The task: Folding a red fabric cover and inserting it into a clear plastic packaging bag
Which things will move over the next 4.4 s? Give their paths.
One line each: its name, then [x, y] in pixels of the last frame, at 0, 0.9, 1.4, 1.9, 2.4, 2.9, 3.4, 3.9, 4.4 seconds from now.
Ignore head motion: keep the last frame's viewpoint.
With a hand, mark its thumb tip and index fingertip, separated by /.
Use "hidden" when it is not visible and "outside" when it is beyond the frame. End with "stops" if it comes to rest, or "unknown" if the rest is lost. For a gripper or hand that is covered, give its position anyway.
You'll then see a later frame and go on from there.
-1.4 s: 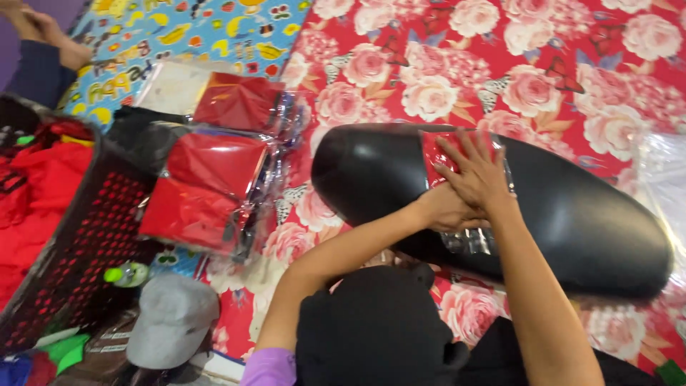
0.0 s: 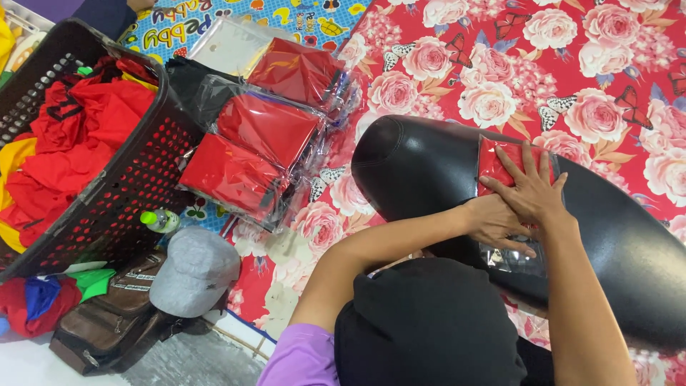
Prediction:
red fabric cover in clear plastic bag: [513, 188] [515, 198] [519, 196] [526, 207] [522, 212] [498, 191] [417, 63] [368, 51] [349, 40]
left hand: [530, 257]/[556, 234] [473, 204]/[465, 202] [516, 222]/[492, 220] [528, 230]/[495, 210] [516, 239]/[511, 233] [491, 212]/[483, 201] [428, 66]/[416, 76] [384, 58]/[371, 67] [359, 56]/[368, 67]
right hand: [483, 181]/[499, 145] [547, 230]/[568, 242] [555, 237]/[559, 247] [559, 247]/[557, 244] [529, 248]/[535, 248] [548, 225]/[524, 205] [533, 214]/[542, 207] [523, 219]/[526, 214] [523, 223]/[528, 218]

